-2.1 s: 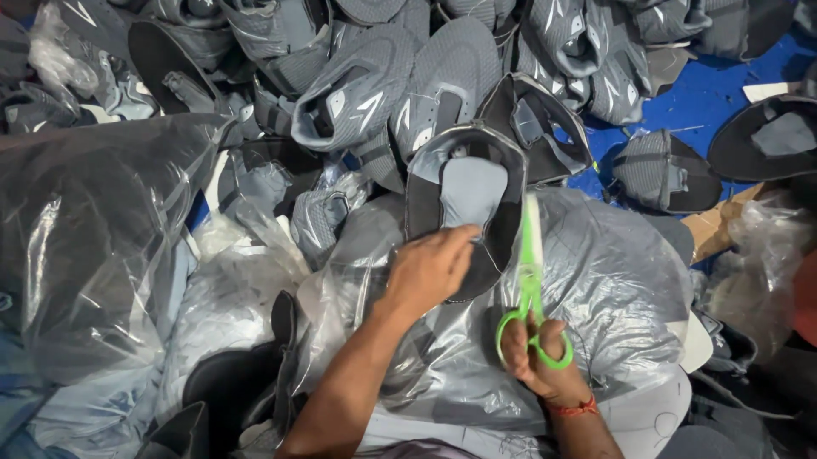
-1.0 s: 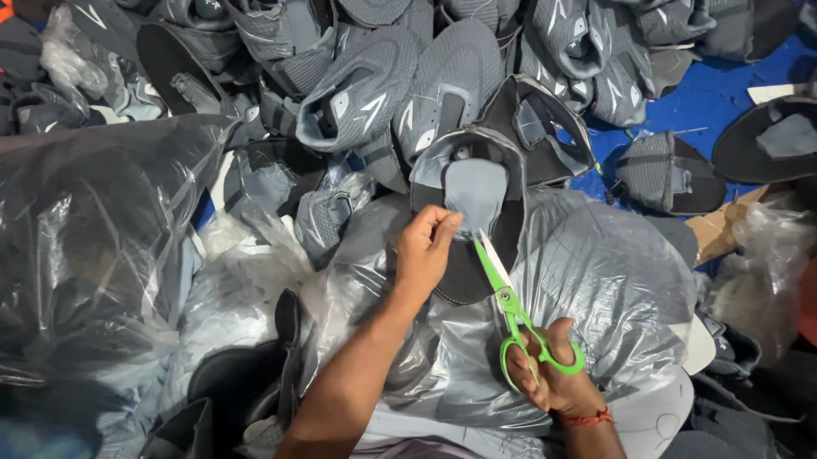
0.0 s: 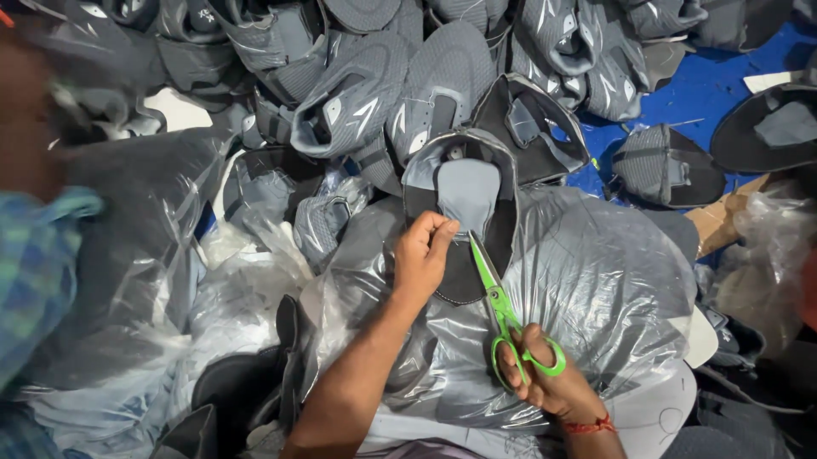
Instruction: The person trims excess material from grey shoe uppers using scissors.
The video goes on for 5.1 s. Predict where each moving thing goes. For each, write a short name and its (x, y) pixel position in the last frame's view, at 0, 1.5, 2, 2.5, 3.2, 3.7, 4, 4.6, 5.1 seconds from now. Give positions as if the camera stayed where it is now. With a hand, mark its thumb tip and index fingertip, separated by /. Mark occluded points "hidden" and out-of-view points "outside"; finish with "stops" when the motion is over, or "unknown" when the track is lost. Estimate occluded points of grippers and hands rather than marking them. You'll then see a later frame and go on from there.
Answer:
green-handled scissors: (498, 298) (589, 212) (602, 211) (609, 215) (600, 220) (603, 217) (602, 214) (594, 215) (622, 225)
grey shoe upper: (461, 212) (489, 237) (502, 243) (504, 253) hidden hidden hidden hidden hidden
grey shoe upper: (531, 126) (531, 126) (531, 126) (531, 126) (531, 126) (531, 126) (543, 126) (468, 113) (540, 208)
left hand: (455, 222)/(449, 230) (439, 228)/(460, 261) (423, 218)/(462, 220) (428, 241)/(457, 205) (653, 431)/(663, 417) (489, 158)/(496, 126) (489, 142)/(486, 122) (435, 162)/(449, 161) (585, 358)/(595, 337)
right hand: (537, 323)/(511, 363) (528, 262)/(550, 259) (553, 255)/(565, 255) (549, 262)/(565, 259) (587, 232)/(565, 237) (577, 233)/(562, 235) (577, 233)/(561, 237) (573, 243)/(547, 244) (574, 240)/(588, 253)

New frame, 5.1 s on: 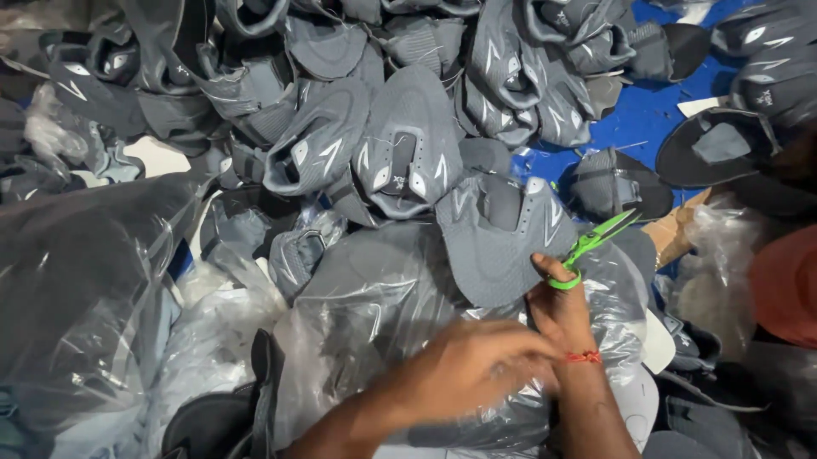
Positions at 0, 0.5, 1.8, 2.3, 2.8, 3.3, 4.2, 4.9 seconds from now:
green-handled scissors: (587, 242) (580, 230) (573, 240) (569, 241) (546, 229) (583, 250) (539, 237) (508, 265)
grey shoe upper: (504, 232) (493, 229) (479, 254) (478, 254) (514, 279) (486, 257) (438, 235) (389, 192)
left hand: (540, 374)/(552, 353) outside/(781, 432) (456, 284)/(454, 270) (433, 248)/(447, 242) (492, 346)/(502, 332) (442, 273)/(445, 249) (410, 255)/(410, 230) (377, 275)/(393, 249)
right hand: (544, 260)/(560, 272) (534, 253)/(541, 251) (513, 268)/(529, 249) (497, 264)/(518, 244) (506, 270)/(515, 250) (520, 261)/(537, 253) (513, 275)/(523, 273) (487, 295)/(529, 295)

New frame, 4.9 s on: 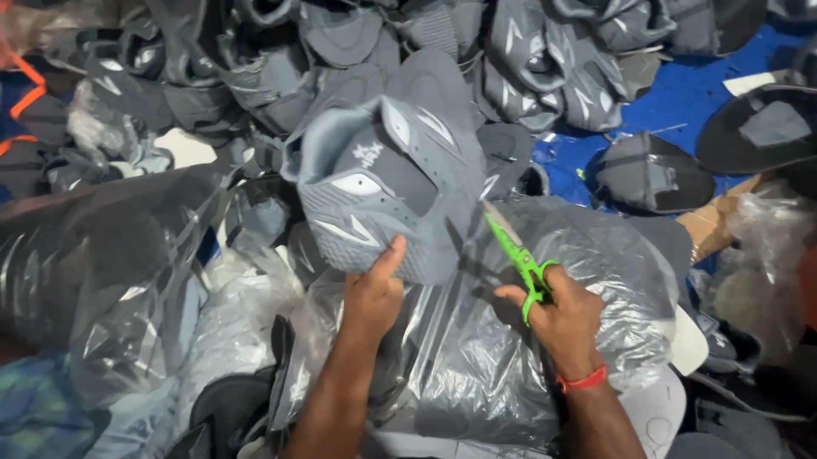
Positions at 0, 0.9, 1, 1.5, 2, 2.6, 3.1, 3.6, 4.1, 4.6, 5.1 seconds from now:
green-handled scissors: (523, 260) (503, 259) (504, 259) (486, 271) (483, 269) (486, 266) (520, 250) (592, 234) (637, 242) (584, 250) (471, 270)
grey shoe upper: (391, 189) (403, 204) (403, 204) (414, 211) (419, 221) (432, 228) (413, 226) (478, 273) (542, 254) (423, 230) (388, 201)
left hand: (391, 269)/(405, 243) (404, 281)/(417, 252) (401, 279)/(415, 251) (409, 252)/(407, 235) (426, 261)/(421, 235) (436, 271)/(436, 251) (399, 273)/(410, 259) (431, 277)/(433, 255) (527, 351)/(475, 256) (407, 270)/(407, 255) (391, 262)/(377, 233)
right hand: (501, 290)/(546, 291) (490, 291)/(530, 289) (495, 288)/(530, 288) (469, 314)/(508, 290) (471, 309)/(508, 293) (477, 298)/(515, 297) (492, 283)/(537, 279) (556, 273)/(530, 244) (589, 283)/(572, 245) (526, 270)/(527, 269) (467, 299)/(504, 289)

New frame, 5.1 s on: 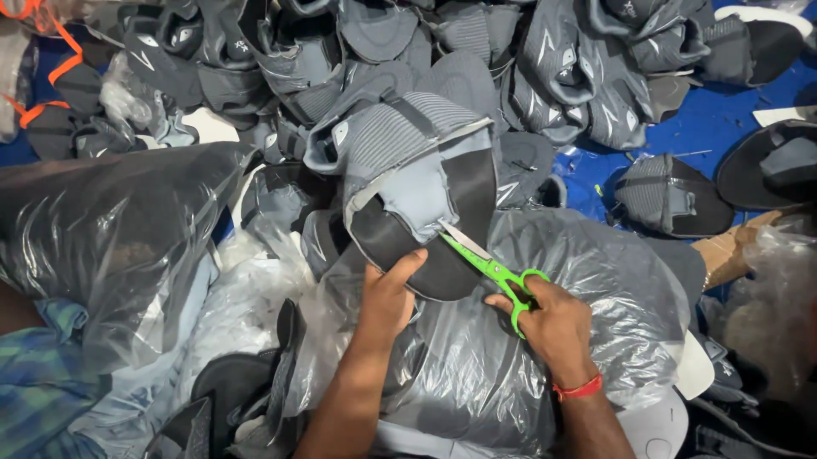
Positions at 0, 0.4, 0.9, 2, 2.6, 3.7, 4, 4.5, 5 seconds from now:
green-handled scissors: (495, 272) (493, 275) (494, 275) (584, 250) (578, 246) (589, 242) (582, 243) (534, 254) (463, 295)
grey shoe upper: (421, 194) (412, 191) (434, 195) (484, 263) (486, 265) (481, 255) (488, 255) (484, 262) (502, 254)
left hand: (418, 254)/(406, 224) (416, 251)/(409, 224) (430, 258)/(425, 233) (406, 228)/(403, 223) (456, 263)/(458, 250) (411, 222)/(420, 236) (415, 231)/(406, 240) (409, 230)/(401, 232) (417, 235)/(409, 233)
right hand: (488, 299)/(526, 293) (486, 302)/(524, 299) (487, 303)/(523, 298) (525, 285)/(537, 284) (524, 279)/(545, 286) (536, 271)/(543, 271) (540, 278)/(547, 271) (550, 292)/(523, 313) (503, 313)/(466, 362)

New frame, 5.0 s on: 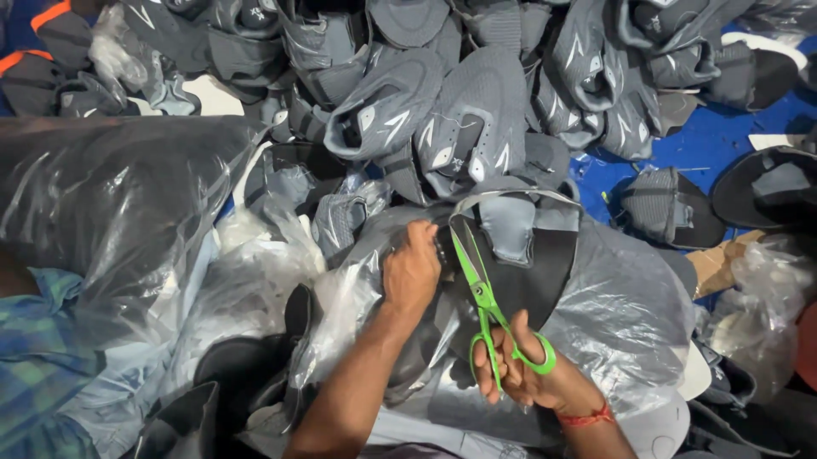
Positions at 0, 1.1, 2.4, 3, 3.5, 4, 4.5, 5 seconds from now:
green-handled scissors: (484, 296) (627, 266) (552, 257) (593, 284) (606, 254) (600, 247) (586, 259) (494, 247)
grey shoe upper: (513, 255) (517, 256) (501, 216) (627, 206) hidden hidden hidden hidden
grey shoe upper: (383, 106) (383, 106) (383, 106) (383, 106) (383, 106) (492, 116) (454, 152) (444, 174)
grey shoe upper: (472, 121) (472, 121) (472, 121) (472, 121) (472, 121) (503, 138) (536, 156) (536, 174)
left hand: (432, 231)/(423, 228) (433, 223)/(426, 215) (459, 248)/(468, 240) (531, 297)/(565, 252) (503, 157)/(500, 123) (511, 171)/(463, 124) (423, 183)/(415, 162) (409, 212)/(408, 190)
right hand: (528, 316)/(482, 364) (595, 280)/(584, 292) (535, 288)/(568, 301) (579, 267)/(576, 283) (578, 280)/(575, 288) (568, 272)/(569, 287) (557, 293)/(554, 300) (540, 283)/(484, 314)

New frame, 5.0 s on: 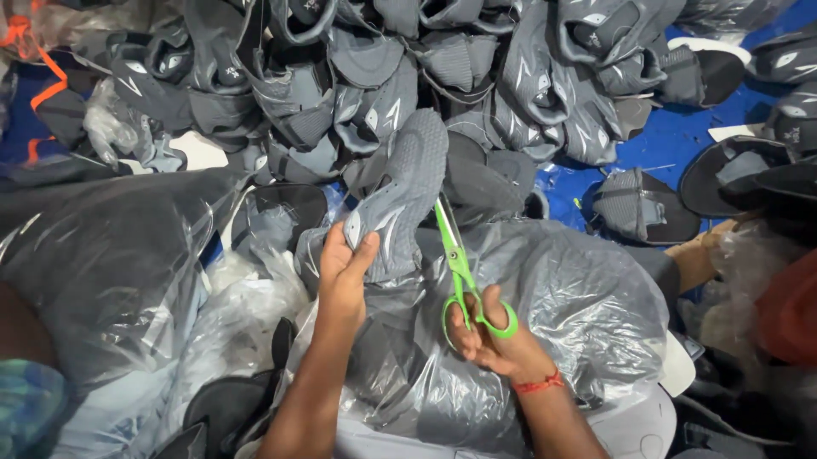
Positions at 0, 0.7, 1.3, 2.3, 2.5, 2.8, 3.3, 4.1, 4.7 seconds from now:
green-handled scissors: (458, 261) (429, 262) (507, 290) (578, 257) (571, 255) (597, 260) (529, 287) (489, 299) (486, 298)
grey shoe upper: (393, 198) (381, 207) (394, 263) (510, 316) (505, 323) (505, 272) (428, 246) (402, 232) (421, 230)
grey shoe upper: (479, 189) (465, 222) (424, 213) stops
left hand: (373, 236)/(372, 216) (336, 251)/(340, 223) (297, 229)/(328, 227) (468, 340)/(441, 318) (502, 335)/(469, 307) (467, 295)/(470, 262) (418, 274)/(412, 251) (402, 246)/(402, 236) (420, 253)/(414, 241)
right hand: (504, 291)/(457, 327) (468, 284)/(430, 325) (492, 291)/(496, 287) (605, 298)/(567, 288) (577, 316)/(558, 289) (543, 302)/(530, 284) (511, 313)/(535, 307) (488, 322)/(517, 318) (482, 324)/(511, 315)

